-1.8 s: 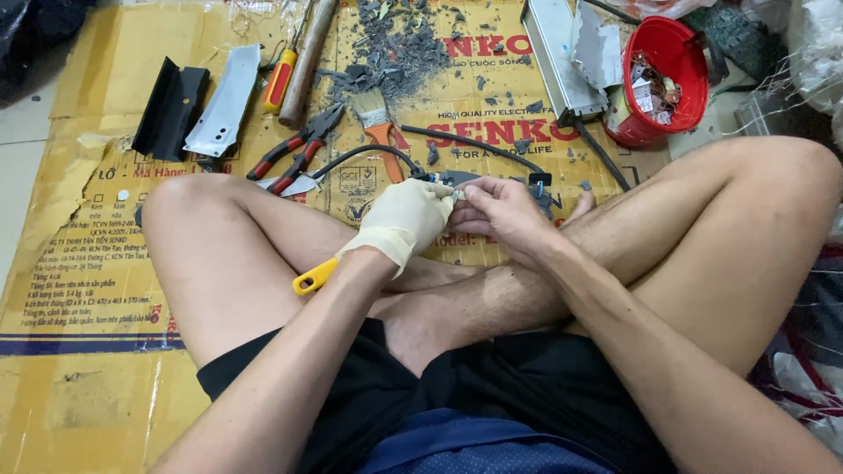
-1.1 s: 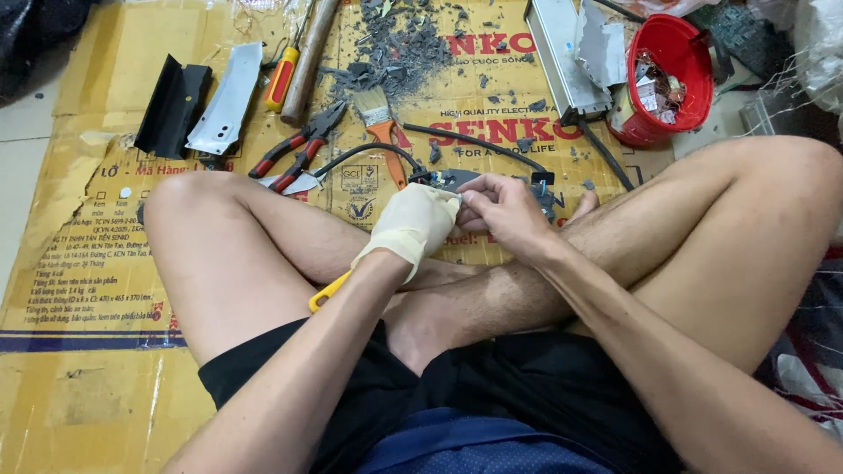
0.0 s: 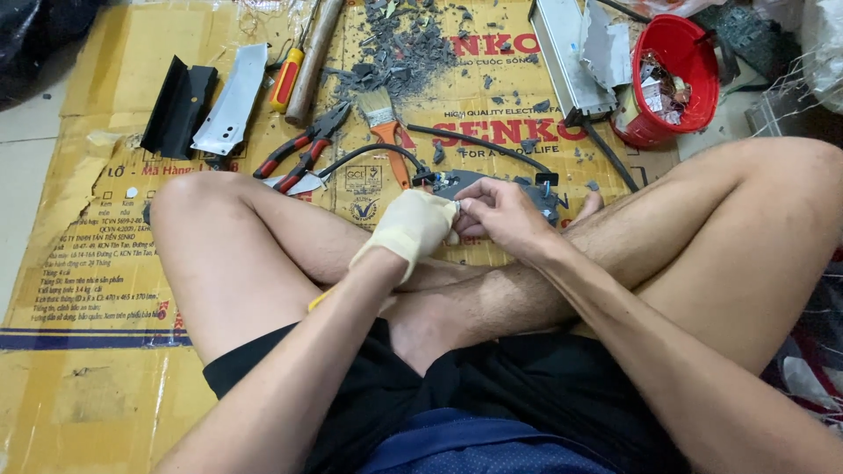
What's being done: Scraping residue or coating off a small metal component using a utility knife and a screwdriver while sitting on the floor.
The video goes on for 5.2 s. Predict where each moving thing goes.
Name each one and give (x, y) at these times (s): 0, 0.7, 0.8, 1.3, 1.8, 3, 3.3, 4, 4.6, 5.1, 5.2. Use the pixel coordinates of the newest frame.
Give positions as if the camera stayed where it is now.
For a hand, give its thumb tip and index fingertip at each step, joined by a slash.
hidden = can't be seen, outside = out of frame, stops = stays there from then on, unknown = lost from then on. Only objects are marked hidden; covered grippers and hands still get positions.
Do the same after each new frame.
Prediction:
yellow utility knife: (324, 298) (321, 266) (324, 257) (325, 259) (327, 265) hidden hidden hidden hidden (390, 300) (392, 287)
small metal component: (458, 204) (465, 196) stops
left hand: (450, 223)/(454, 224) (453, 199)/(458, 191) (453, 198)/(456, 182) (455, 199)/(457, 182) (455, 197)/(459, 196) (448, 204)/(449, 219) (457, 202)/(455, 218) (463, 193)/(468, 202) (464, 199)/(469, 204) (455, 193)/(465, 217) (461, 195)/(463, 222)
right hand: (467, 203)/(459, 198) (472, 182)/(471, 185) (470, 181)/(468, 182) (471, 181)/(466, 180) (474, 180)/(465, 176) (480, 187)/(472, 176) (483, 183)/(474, 175) (488, 180)/(480, 173) (482, 184)/(474, 178) stops

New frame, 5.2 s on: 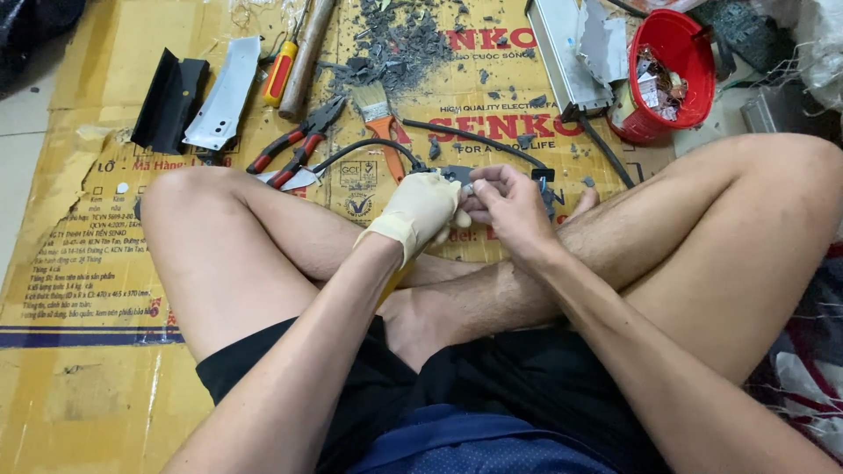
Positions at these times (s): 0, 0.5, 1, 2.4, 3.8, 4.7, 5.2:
left hand: (461, 192)/(463, 219) (463, 192)/(465, 220) (460, 185)/(468, 200) (459, 188)/(466, 211) (456, 196)/(458, 206) (470, 200)/(476, 212) (470, 200)/(459, 225)
right hand: (481, 182)/(474, 175) (478, 186)/(469, 179) (480, 181)/(475, 167) (483, 185)/(478, 172) (488, 172)/(482, 172) (480, 164)/(482, 182) (478, 164)/(479, 184)

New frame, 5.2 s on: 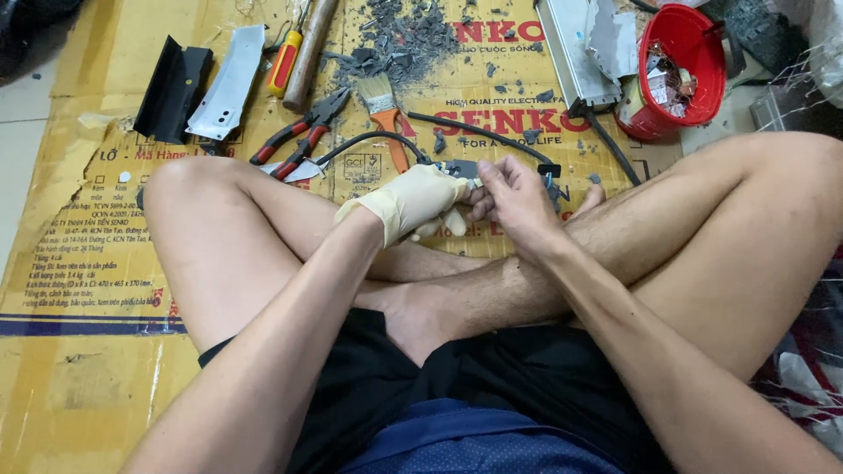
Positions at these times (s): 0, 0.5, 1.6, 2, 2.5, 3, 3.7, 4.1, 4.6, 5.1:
yellow utility knife: hidden hidden hidden hidden hidden (310, 253) (317, 252) (321, 252) (348, 238) hidden
left hand: (473, 194)/(461, 219) (461, 194)/(453, 224) (460, 197)/(449, 227) (456, 197)/(447, 232) (449, 205)/(442, 230) (476, 203)/(455, 233) (466, 217)/(449, 220) (479, 228)/(461, 216) (486, 213)/(474, 208) (498, 186)/(481, 229)

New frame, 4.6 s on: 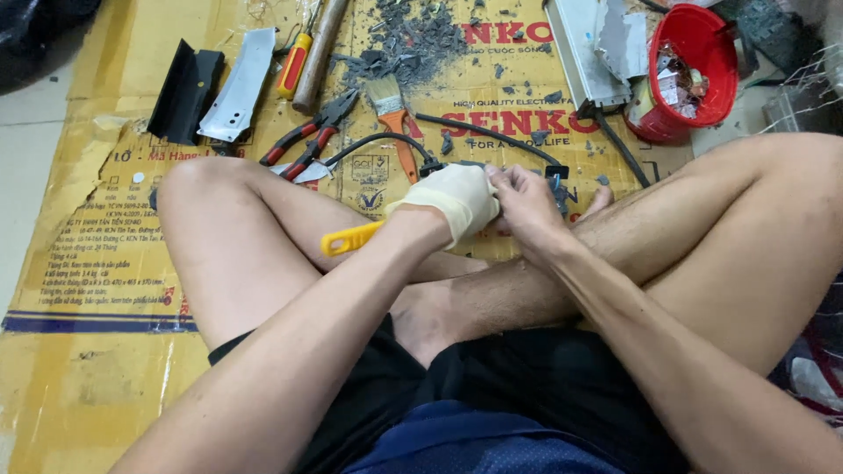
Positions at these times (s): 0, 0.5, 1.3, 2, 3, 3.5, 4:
yellow utility knife: (356, 238) hidden hidden (348, 151) (362, 194) stops
red and black pliers: (317, 129) (317, 129) (317, 129) (317, 129) (320, 124) (306, 109) (306, 112)
left hand: (494, 213)/(482, 209) (506, 186)/(489, 229) (497, 197)/(484, 227) (455, 158)/(442, 146) (312, 164)/(282, 157) (281, 129)/(268, 138) (290, 39)/(263, 65)
right hand: (491, 167)/(489, 190) (503, 157)/(498, 180) (503, 158)/(505, 180) (498, 169)/(500, 175) (483, 186)/(483, 192) (482, 187)/(482, 192) (494, 188)/(476, 187)

